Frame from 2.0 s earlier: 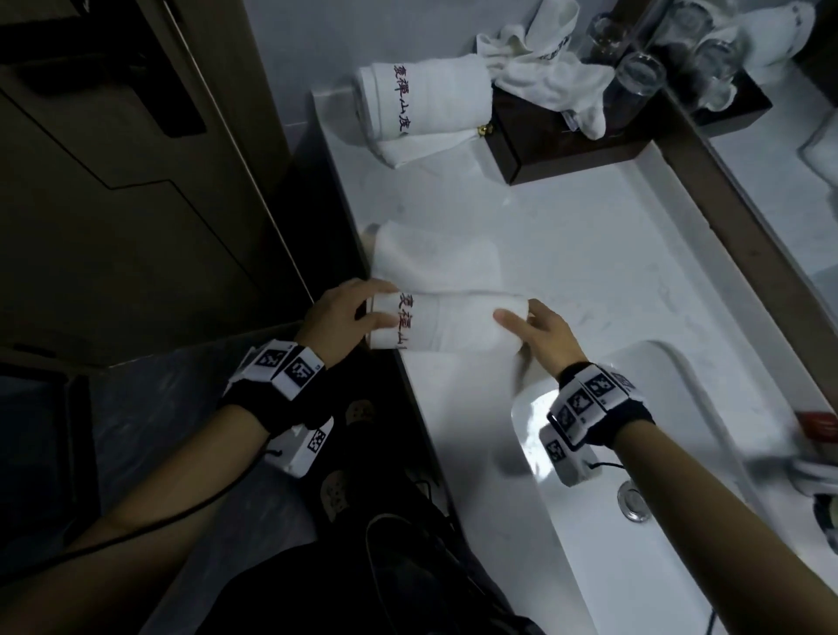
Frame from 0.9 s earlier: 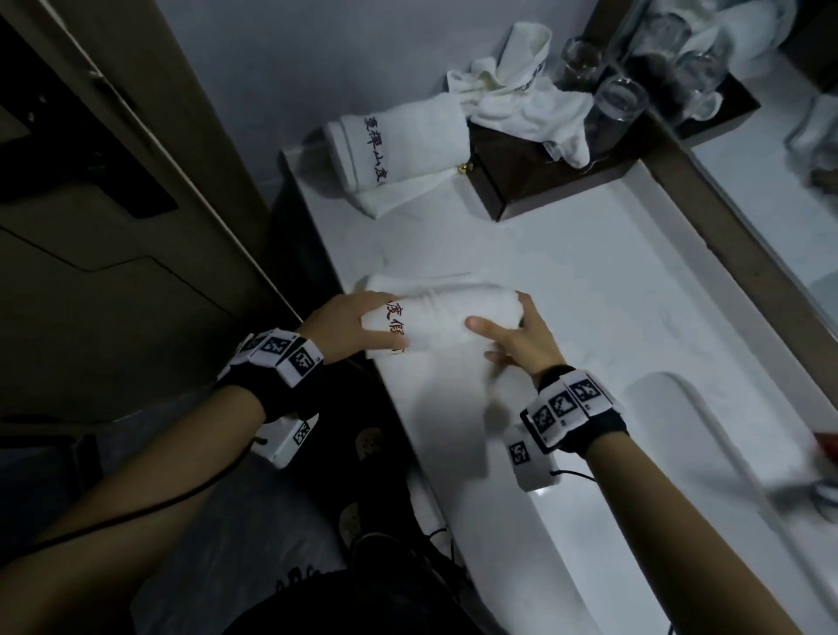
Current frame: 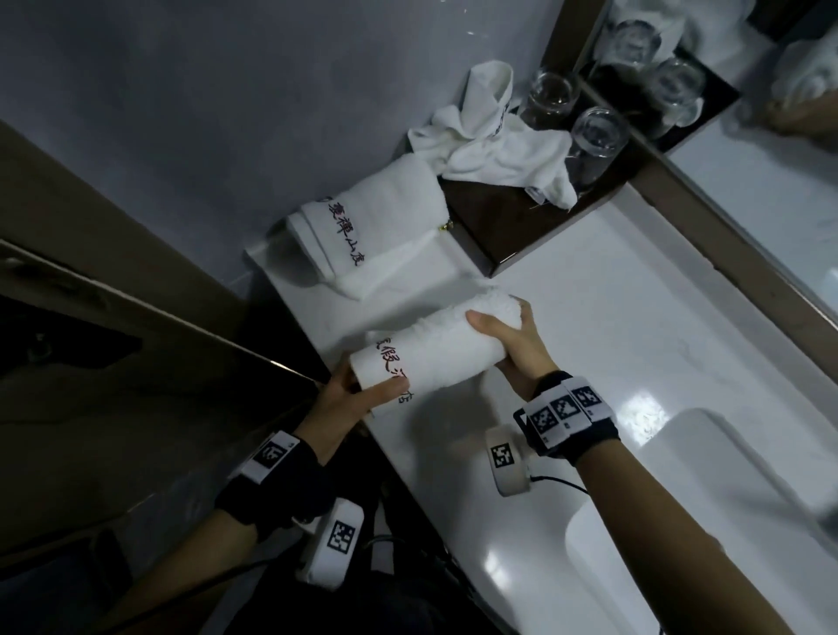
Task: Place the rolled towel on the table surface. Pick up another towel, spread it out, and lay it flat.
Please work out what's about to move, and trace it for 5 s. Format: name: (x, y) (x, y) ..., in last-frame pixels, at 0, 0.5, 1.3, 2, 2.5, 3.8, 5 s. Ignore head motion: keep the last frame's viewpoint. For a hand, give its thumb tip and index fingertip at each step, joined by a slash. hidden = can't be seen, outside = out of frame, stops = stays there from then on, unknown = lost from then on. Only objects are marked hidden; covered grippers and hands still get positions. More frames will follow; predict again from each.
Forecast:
white rolled towel with red lettering: (436, 351) (408, 267) (398, 264) (402, 262) (409, 266) stops
small white towel with logo: (495, 141) (495, 141) (495, 141) (495, 141) (495, 141) (495, 134) (512, 344)
left hand: (405, 384)/(388, 349) (371, 290)/(363, 281) (361, 284)/(358, 276) (347, 302)/(356, 305) (271, 454)/(280, 457) (456, 147)/(469, 121) (459, 289)/(476, 294)
right hand: (468, 315)/(491, 297) (436, 224)/(485, 250) (421, 221)/(470, 237) (416, 279)/(449, 274) (464, 327)/(464, 320) (491, 169)/(506, 149) (590, 272)/(564, 283)

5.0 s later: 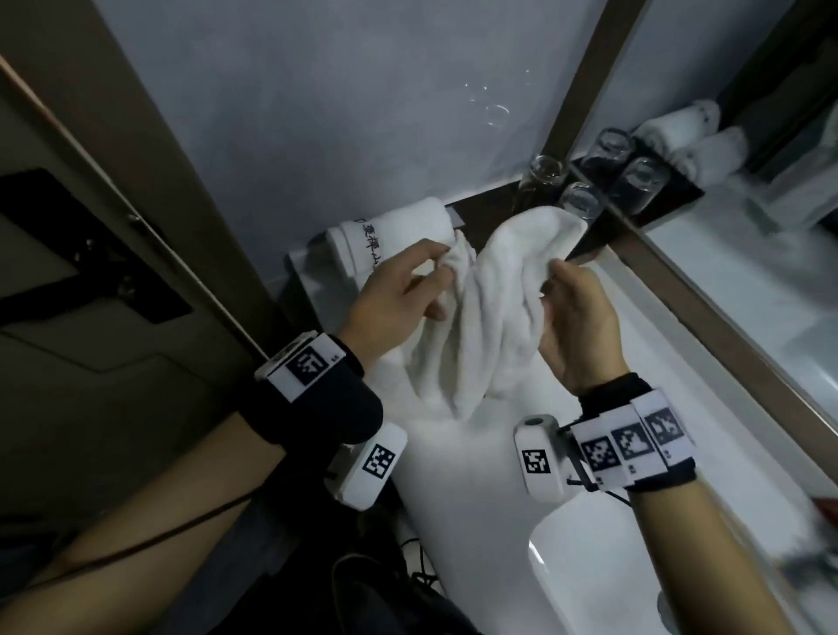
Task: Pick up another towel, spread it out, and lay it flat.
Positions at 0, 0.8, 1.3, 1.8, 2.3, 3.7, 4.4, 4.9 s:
small white towel with logo: (487, 314) (498, 461) (465, 424) (467, 419) (467, 407) (479, 464) (475, 431) (475, 425)
left hand: (452, 266)/(462, 265) (417, 349)/(427, 346) (382, 383)/(365, 351) (461, 555)/(455, 494) (434, 481)/(438, 465) (365, 533)/(375, 516) (364, 387)/(365, 406) (376, 386)/(364, 380)
right hand: (545, 262)/(523, 261) (558, 336)/(543, 347) (541, 370)/(566, 329) (509, 511)/(518, 467) (535, 490)/(526, 465) (607, 484)/(612, 514) (583, 384)/(591, 400) (569, 380)/(581, 377)

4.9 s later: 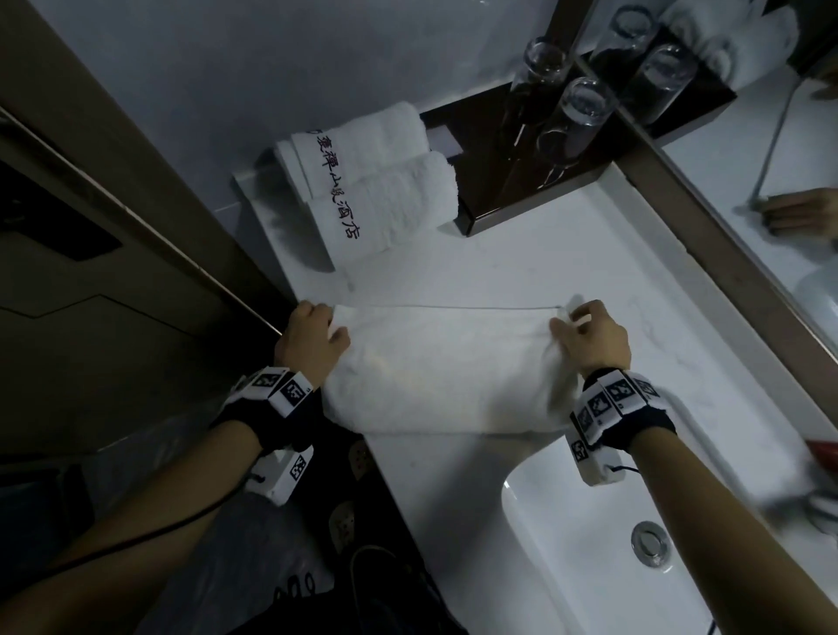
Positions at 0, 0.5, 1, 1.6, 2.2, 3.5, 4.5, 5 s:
small white towel with logo: (452, 369) (449, 371) (446, 374) (449, 375) (461, 307) (446, 354) (497, 231) (433, 354)
left hand: (341, 329)/(329, 323) (363, 321)/(352, 311) (356, 325)/(351, 320) (344, 327)/(333, 327) (340, 348)/(353, 329) (345, 361)/(322, 330) (488, 229)/(477, 175) (379, 453)/(372, 435)
right hand: (558, 320)/(571, 317) (527, 322)/(539, 319) (528, 331)/(544, 322) (552, 318)/(566, 332) (586, 333)/(581, 317) (541, 352)/(557, 349) (483, 289)/(466, 293) (514, 378)/(475, 329)

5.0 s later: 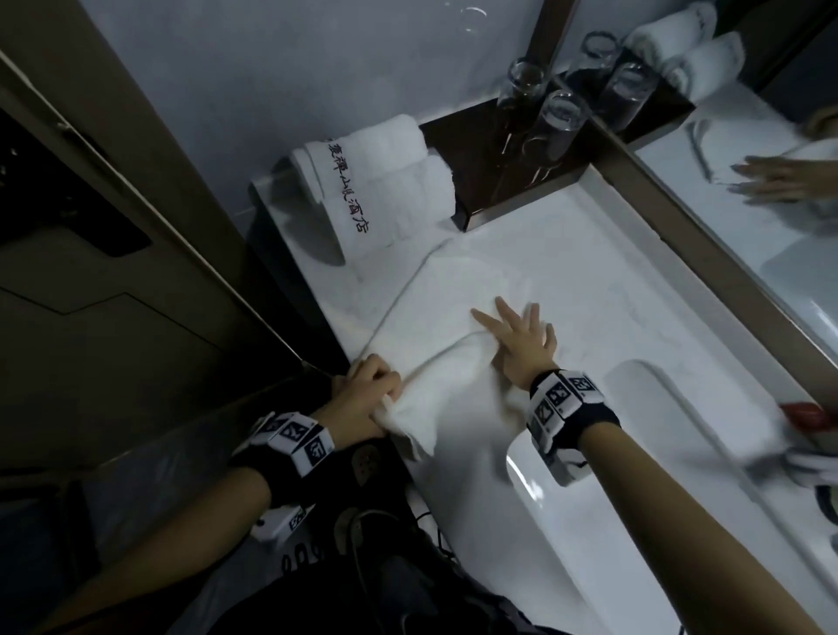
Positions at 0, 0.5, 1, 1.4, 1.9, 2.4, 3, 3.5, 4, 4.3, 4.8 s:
small white towel with logo: (439, 334) (451, 321) (444, 362) (452, 374) (455, 365) (454, 366) (453, 357) (451, 361) (451, 383) (447, 384) (449, 360)
left hand: (393, 423)/(385, 408) (443, 382)/(431, 377) (381, 453)/(384, 447) (394, 444)/(406, 434) (392, 426)/(418, 416) (389, 445)/(406, 424) (390, 395)/(418, 382) (402, 408)/(411, 385) (396, 399)/(411, 385) (390, 404)/(421, 367) (393, 353)/(404, 331)
right hand: (513, 355)/(475, 312) (409, 419)/(406, 369) (475, 463)/(450, 448) (482, 452)/(491, 454) (491, 424)/(511, 408) (486, 464)/(479, 428) (495, 388)/(521, 376) (500, 423)/(503, 395) (503, 389)/(517, 397) (491, 415)/(495, 395) (505, 365)/(519, 354)

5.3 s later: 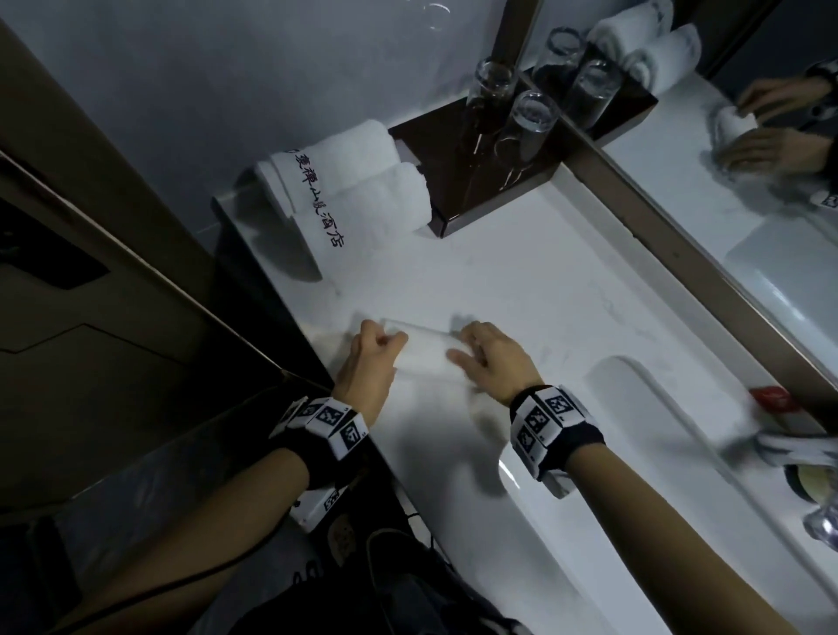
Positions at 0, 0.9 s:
small white towel with logo: (427, 351) (393, 263)
left hand: (398, 347)/(389, 336) (347, 285)/(351, 293)
right hand: (451, 352)/(460, 340) (391, 268)/(414, 270)

